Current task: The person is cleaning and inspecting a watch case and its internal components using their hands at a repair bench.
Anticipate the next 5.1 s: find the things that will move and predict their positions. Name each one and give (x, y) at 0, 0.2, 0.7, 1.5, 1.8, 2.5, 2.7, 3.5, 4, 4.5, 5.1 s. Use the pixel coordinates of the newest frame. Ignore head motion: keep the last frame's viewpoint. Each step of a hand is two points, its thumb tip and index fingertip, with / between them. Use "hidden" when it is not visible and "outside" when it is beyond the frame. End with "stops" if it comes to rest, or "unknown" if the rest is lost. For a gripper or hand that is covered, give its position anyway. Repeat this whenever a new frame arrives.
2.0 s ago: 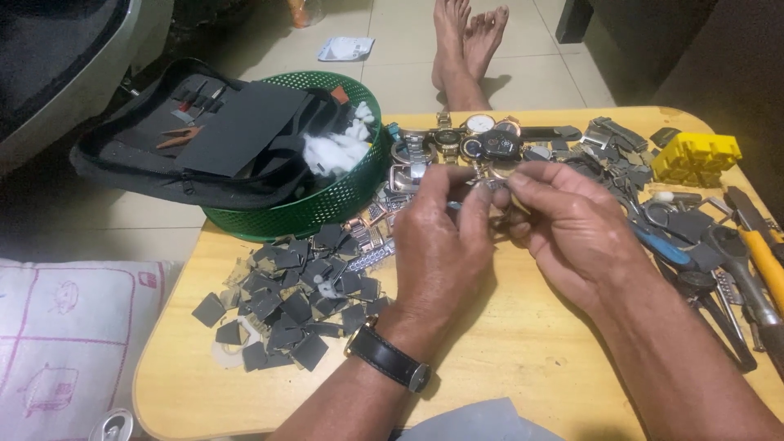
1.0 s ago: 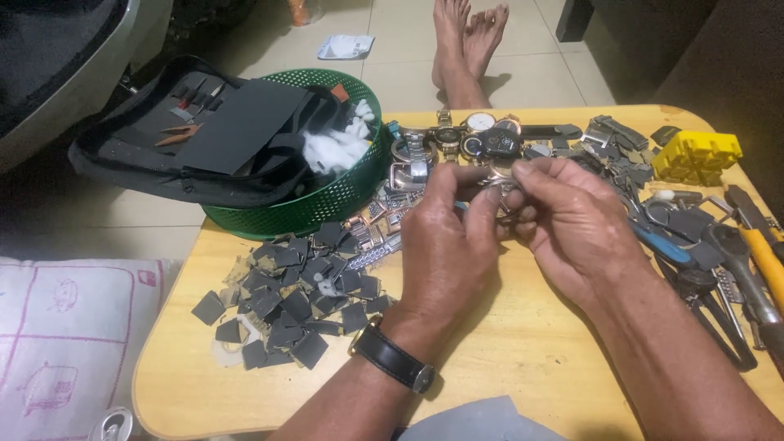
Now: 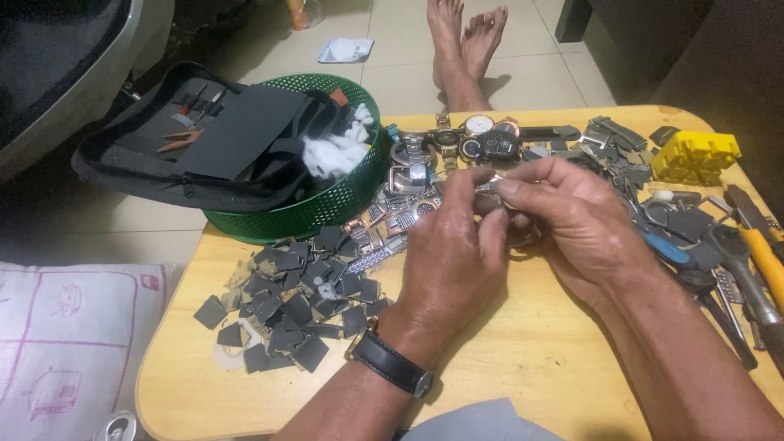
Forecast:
metal watch case: (505, 203) (498, 198) (496, 197) (493, 199) (499, 206) (491, 200) (484, 199) (495, 199) (491, 196) (507, 202) (507, 201)
small folded sandpaper piece: (497, 180) (499, 187) (498, 180) (498, 178) (503, 204) (501, 197) (489, 186) (505, 177) (495, 173) (502, 181) (510, 181)
left hand: (494, 215)/(487, 171) (493, 214)/(479, 166) (497, 213)/(487, 160) (481, 202)/(480, 178) (488, 216)/(492, 181) (488, 215)/(478, 158) (475, 212)/(475, 187) (486, 205)/(482, 184) (476, 201)/(483, 168) (497, 211)/(491, 168) (497, 207)/(505, 195)
right hand: (511, 188)/(507, 178) (515, 192)/(508, 177) (508, 187)/(506, 177) (514, 187)/(501, 180) (510, 188)/(505, 193) (510, 186)/(499, 186) (504, 192)/(487, 175) (519, 179)/(512, 169) (515, 180)/(500, 172) (517, 178)/(507, 174) (528, 176)/(514, 164)

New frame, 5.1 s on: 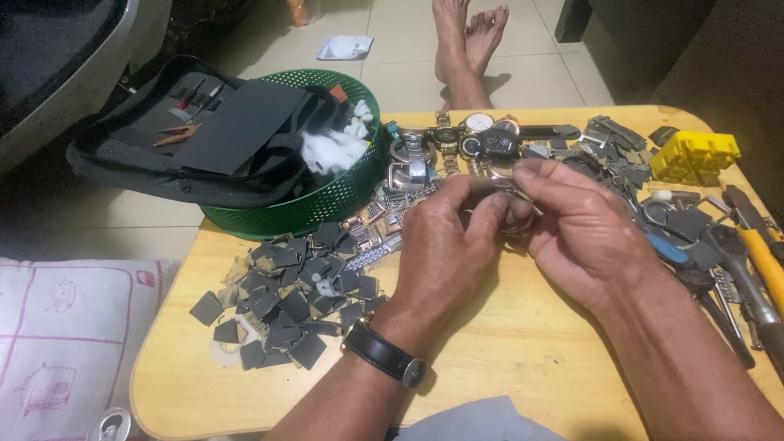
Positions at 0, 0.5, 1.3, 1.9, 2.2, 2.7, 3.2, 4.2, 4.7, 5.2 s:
metal watch case: (508, 198) (497, 201) (492, 202) (494, 197) (487, 192) (490, 200) (491, 201) (499, 200) stops
small folded sandpaper piece: (511, 179) (504, 177) (498, 186) (513, 185) (517, 179) (496, 200) (505, 197) (513, 184) (514, 189) (511, 182)
left hand: (498, 205)/(506, 193) (479, 199)/(480, 176) (475, 200)/(489, 206) (471, 194)/(480, 190) (466, 189)/(472, 184) (475, 198)/(485, 196) (469, 194)/(472, 194) (478, 195)/(480, 198) (481, 197)/(485, 196) (476, 200)/(487, 214)
right hand: (529, 173)/(515, 162) (515, 173)/(503, 174) (514, 187)/(496, 169) (527, 175)/(514, 168) (533, 170)/(519, 165) (507, 184)/(500, 175) (512, 182)/(503, 166) (521, 180)/(516, 160) (522, 172)/(520, 165) (523, 169)/(518, 164)

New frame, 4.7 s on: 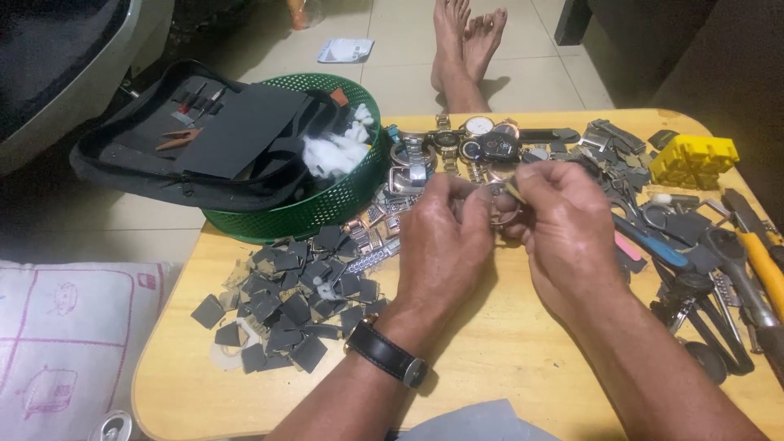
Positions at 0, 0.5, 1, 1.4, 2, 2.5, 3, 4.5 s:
metal watch case: (502, 203) (502, 202) (502, 203) (495, 198) (492, 200) stops
small folded sandpaper piece: (514, 191) (512, 185) (514, 178) (524, 183) (500, 179) (500, 178) (504, 179) (495, 186)
left hand: (482, 200)/(486, 198) (476, 202)/(488, 216) (483, 200)/(491, 217) (471, 194)/(482, 205) (474, 193)/(481, 187) (466, 193)/(477, 195) (462, 193)/(470, 190) (461, 201)/(472, 181)
right hand: (523, 174)/(520, 168) (524, 172)/(519, 167) (523, 171)/(517, 164) (537, 171)/(528, 158) (520, 188)/(503, 163) (519, 180)/(504, 164) (519, 181)/(515, 164) (508, 182)/(502, 169)

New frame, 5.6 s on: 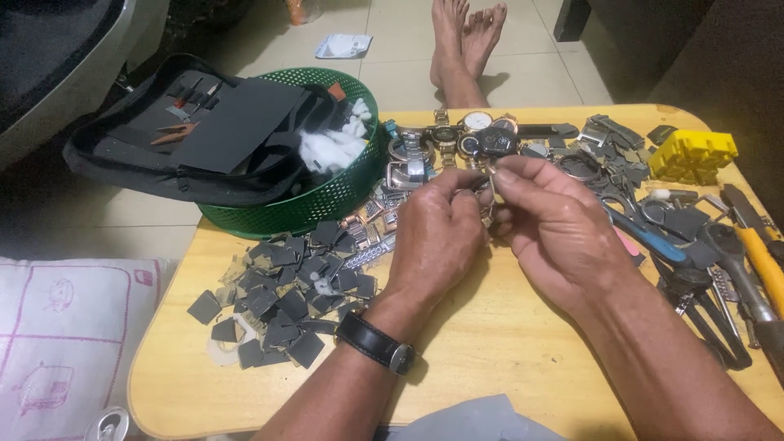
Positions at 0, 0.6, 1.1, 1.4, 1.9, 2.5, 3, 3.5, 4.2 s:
metal watch case: (486, 196) (493, 197) (494, 197) (493, 197) (488, 197) (490, 200) (502, 201) stops
small folded sandpaper piece: (492, 179) (500, 178) (497, 175) (498, 176) (498, 190) (494, 177) (510, 180) (500, 176) (494, 174)
left hand: (468, 200)/(486, 183) (476, 197)/(489, 182) (472, 198)/(491, 186) (472, 195)/(489, 185) (472, 195)/(484, 177) (475, 194)/(477, 181) (491, 198)/(490, 185) (487, 197)/(489, 177) (482, 190)/(492, 168)

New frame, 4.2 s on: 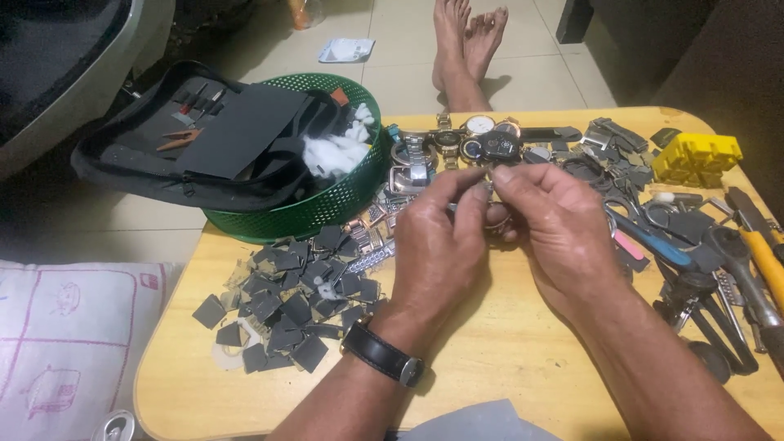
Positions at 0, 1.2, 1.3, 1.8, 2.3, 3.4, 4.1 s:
left hand: (481, 193)/(490, 171) (481, 205)/(492, 185) (477, 201)/(486, 183) (468, 198)/(473, 182) (471, 205)/(479, 188) (478, 211)/(493, 190) (474, 206)/(477, 176)

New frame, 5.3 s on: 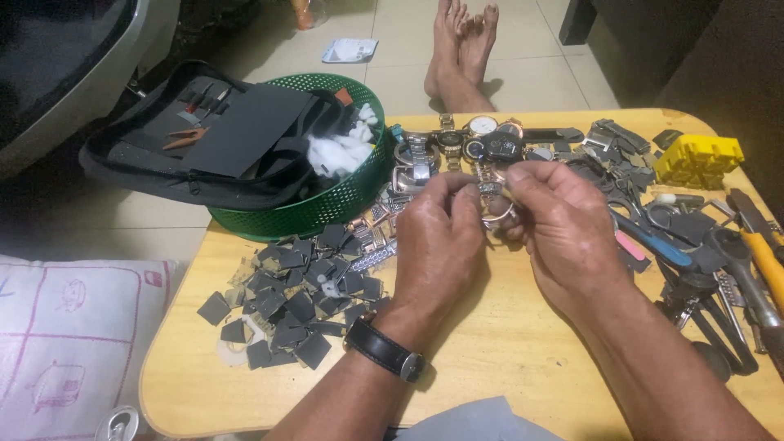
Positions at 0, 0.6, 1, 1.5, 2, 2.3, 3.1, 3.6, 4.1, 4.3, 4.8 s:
metal watch case: (494, 202) (489, 199) (477, 194) (478, 193) (485, 193) (494, 201) (484, 197) (492, 198) (496, 196) stops
small folded sandpaper piece: (501, 179) (497, 179) (488, 194) (491, 196) (509, 196) (510, 189) (494, 184) (502, 185) (505, 177) stops
left hand: (472, 194)/(479, 182) (471, 191)/(474, 183) (466, 187)/(467, 182) (461, 188)/(465, 187) (480, 184)/(469, 173) (481, 199)/(479, 213) (467, 184)/(471, 207) (474, 190)/(487, 191) (476, 190)/(483, 194) (473, 186)/(481, 193) (479, 187)/(489, 196)
right hand: (513, 178)/(506, 170) (504, 186)/(502, 167) (496, 197)/(498, 171) (500, 196)/(499, 168) (519, 173)/(512, 165) (519, 175)/(513, 165) (498, 187)/(505, 177) (509, 185)/(513, 169) (518, 177)/(507, 163) (516, 183)/(507, 161) (519, 175)/(511, 162)

